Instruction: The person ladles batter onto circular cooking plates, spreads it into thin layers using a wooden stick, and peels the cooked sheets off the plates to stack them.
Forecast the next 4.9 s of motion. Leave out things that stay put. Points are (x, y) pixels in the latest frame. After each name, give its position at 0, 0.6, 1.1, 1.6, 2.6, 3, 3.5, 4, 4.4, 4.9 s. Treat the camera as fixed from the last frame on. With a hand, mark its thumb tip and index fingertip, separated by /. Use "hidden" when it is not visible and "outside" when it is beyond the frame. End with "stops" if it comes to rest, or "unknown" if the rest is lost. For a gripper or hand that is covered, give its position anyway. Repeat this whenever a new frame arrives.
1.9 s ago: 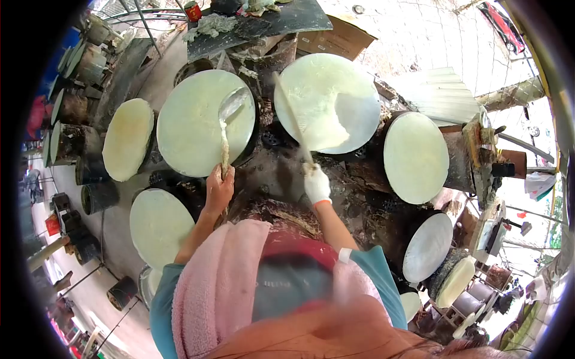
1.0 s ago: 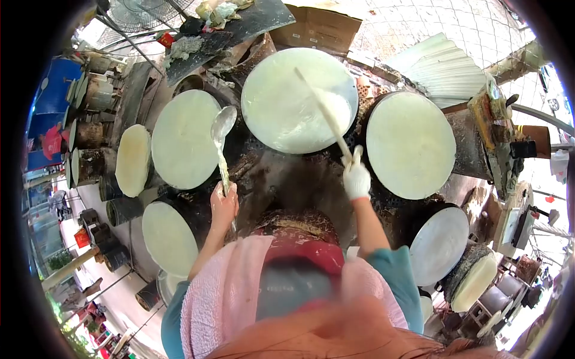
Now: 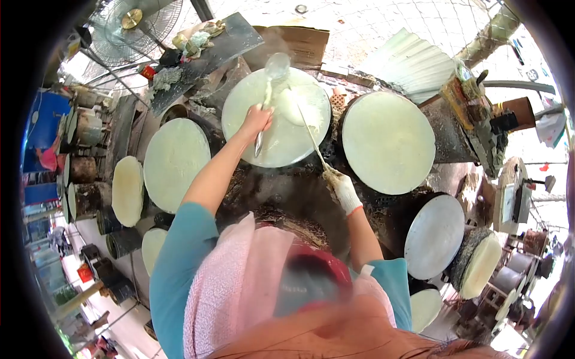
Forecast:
metal ladle: (268, 94) (252, 137) (250, 119) (455, 266) (455, 224) (461, 217) (455, 229) (456, 227) (426, 215) (419, 225)
flat wooden stick: (311, 136) (271, 173) (290, 157) (426, 287) (445, 254) (447, 251) (455, 260) (450, 247) (448, 251) (438, 257)
left hand: (273, 109)/(270, 116) (260, 144)/(259, 145) (244, 131)/(248, 142) (448, 267)/(441, 274) (446, 232)/(443, 229) (449, 232)/(444, 233) (445, 244)/(440, 248) (446, 244)/(441, 247) (418, 234)/(412, 231) (407, 231)/(406, 226)
right hand: (326, 174)/(323, 169) (268, 183)/(269, 181) (290, 190)/(295, 183) (396, 302)/(402, 300) (428, 266)/(427, 263) (432, 274)/(431, 269) (443, 280)/(443, 275) (442, 277)/(440, 270) (445, 278)/(443, 271) (438, 280)/(435, 274)

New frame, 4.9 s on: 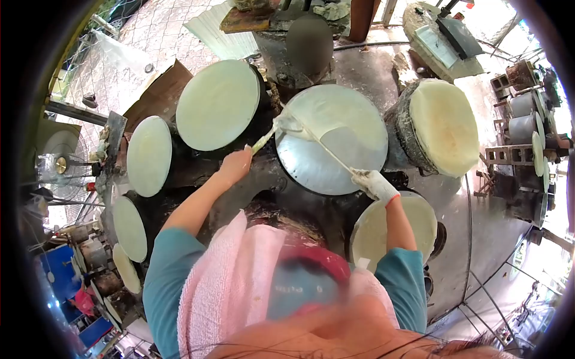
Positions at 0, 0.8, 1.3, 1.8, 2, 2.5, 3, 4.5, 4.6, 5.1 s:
metal ladle: (262, 142) (209, 139) (243, 154) (266, 170) (274, 166) (278, 165) (294, 166) (276, 110) (279, 120) (296, 190)
flat wooden stick: (329, 153) (293, 168) (334, 168) (351, 187) (347, 193) (361, 150) (347, 197) (304, 176) (315, 200) (406, 295)
left hand: (247, 157)/(245, 153) (200, 162)/(202, 162) (233, 179)/(233, 176) (257, 197)/(256, 196) (262, 193)/(261, 192) (267, 191)/(264, 190) (285, 192)/(279, 192) (267, 109)/(268, 119) (271, 119)/(268, 126) (273, 188)/(284, 204)
right hand: (353, 178)/(351, 174) (284, 172)/(281, 175) (319, 198)/(317, 203) (346, 205)/(344, 207) (341, 217)/(352, 212) (349, 190)/(360, 181) (339, 219)/(337, 217) (294, 200)/(301, 195) (301, 215)/(312, 213) (389, 286)/(389, 290)

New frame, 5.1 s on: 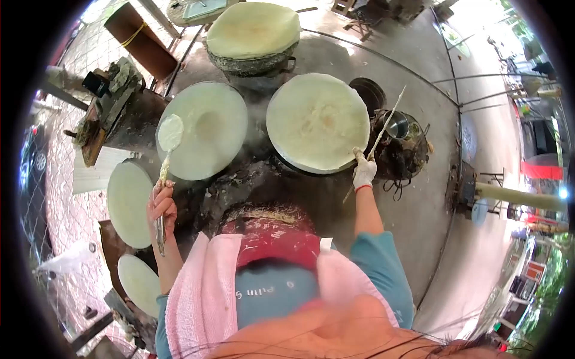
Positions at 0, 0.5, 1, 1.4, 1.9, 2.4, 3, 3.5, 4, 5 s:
metal ladle: (164, 169) (159, 158) (138, 149) (140, 143) (266, 97) (337, 110) (281, 126) (258, 143) (271, 165) (275, 188)
flat wooden stick: (380, 136) (344, 15) (198, 30) (210, 54) (343, 84) (373, 113) (353, 119) (344, 120) (330, 119) (333, 108)
thin round cooked sheet: (317, 122) (315, 89) (248, 3) (250, 29) stops
left hand: (155, 185)/(165, 183) (155, 169)/(166, 169) (140, 157)/(148, 159) (143, 153)/(151, 156) (266, 107)/(279, 118) (339, 125)/(331, 123) (290, 146)/(288, 150) (273, 161)/(275, 162) (290, 182)/(292, 187) (292, 198)/(290, 207)
right hand: (357, 148)/(365, 151) (339, 52)/(342, 45) (232, 18)/(225, 13) (236, 48)/(231, 42) (356, 125)/(363, 114) (381, 153)/(387, 143) (366, 148)/(370, 141) (359, 146)/(356, 142) (363, 139)/(357, 136) (356, 109)/(350, 109)

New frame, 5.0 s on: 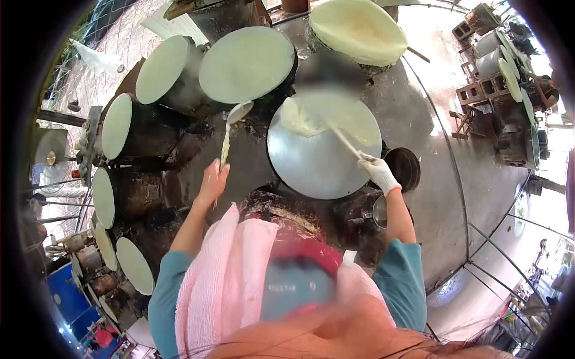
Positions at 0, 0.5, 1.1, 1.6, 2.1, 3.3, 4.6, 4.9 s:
metal ladle: (226, 146) (253, 146) (207, 161) (175, 174) (185, 194) (189, 232) (249, 183) (295, 149)
flat wooden stick: (344, 141) (322, 149) (273, 162) (289, 190) (299, 192) (380, 153) (349, 179) (342, 208)
left hand: (228, 164)/(221, 170) (244, 163)/(240, 161) (205, 185)/(205, 180) (177, 196)/(178, 196) (190, 214)/(190, 213) (200, 248)/(204, 250) (253, 200)/(253, 206) (298, 157)/(296, 163)
right hand: (360, 161)/(357, 157) (349, 176)/(348, 171) (265, 175)/(263, 178) (286, 191)/(278, 194) (299, 210)/(303, 211) (380, 157)/(388, 149) (354, 212)/(354, 204) (342, 237)/(345, 228)

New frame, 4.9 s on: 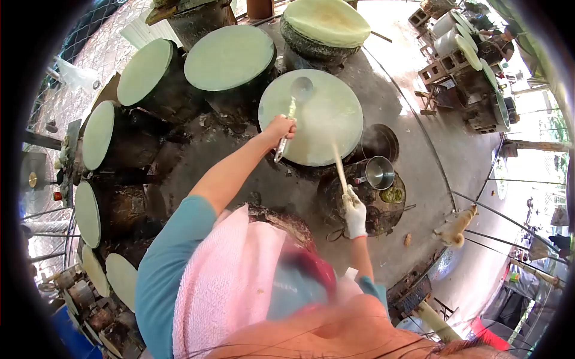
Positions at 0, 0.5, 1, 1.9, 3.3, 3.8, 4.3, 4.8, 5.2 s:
metal ladle: (291, 112) (286, 140) (199, 225) (193, 321) outside outside outside outside (117, 337)
flat wooden stick: (340, 169) (306, 196) (297, 167) (188, 274) (158, 302) (147, 322) (143, 327) (74, 315) (78, 258)
thin round cooked sheet: (122, 281) (122, 281) (122, 281) (122, 281) (122, 281) (122, 281) (128, 288) (90, 295) (89, 284)
left hand: (295, 120)/(294, 125) (294, 143)/(294, 144) (200, 234)/(209, 237) (199, 322)/(202, 323) outside outside outside outside/(157, 357) (120, 338)/(116, 333)
right hand: (345, 196)/(345, 189) (305, 186)/(302, 193) (321, 188)/(320, 180) (212, 280)/(210, 271) (175, 296)/(175, 293) (150, 306)/(144, 301) (135, 308)/(132, 307) (78, 317)/(76, 314) (73, 268)/(73, 266)

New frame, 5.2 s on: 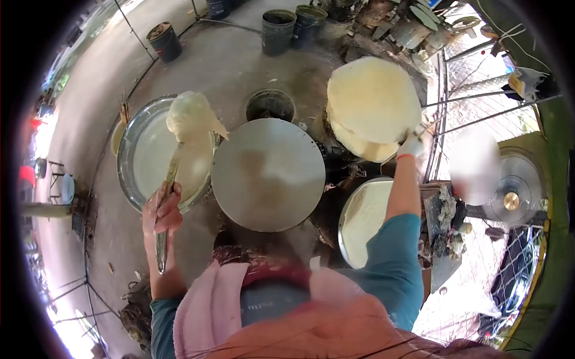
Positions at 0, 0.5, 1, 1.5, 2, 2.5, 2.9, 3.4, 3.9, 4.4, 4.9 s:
metal ladle: (174, 163) (276, 176) (284, 174) (220, 141) (199, 166) (189, 182) (182, 196) (181, 215) (188, 192) (205, 215) (159, 205)
flat wooden stick: (395, 154) (371, 171) (339, 181) (298, 190) (272, 181) (285, 173) (292, 166) (281, 176) (277, 188) (272, 204) (216, 202)
thin round cooked sheet: (374, 101) (364, 119) stops
left hand: (160, 184)/(174, 187) (269, 191)/(277, 204) (280, 189)/(273, 183) (220, 165)/(215, 155) (195, 187)/(193, 182) (193, 212)/(193, 201) (189, 218)/(190, 222) (189, 233)/(188, 237) (192, 205)/(188, 205) (198, 234)/(197, 233) (164, 228)/(164, 228)
right hand: (410, 129)/(410, 129) (384, 151)/(387, 150) (334, 214)/(342, 206) (284, 222)/(286, 218) (271, 212)/(269, 216) (296, 208)/(296, 202) (309, 198)/(307, 192) (305, 198)/(302, 192) (308, 203)/(304, 197) (300, 218)/(296, 212) (214, 222)/(212, 227)

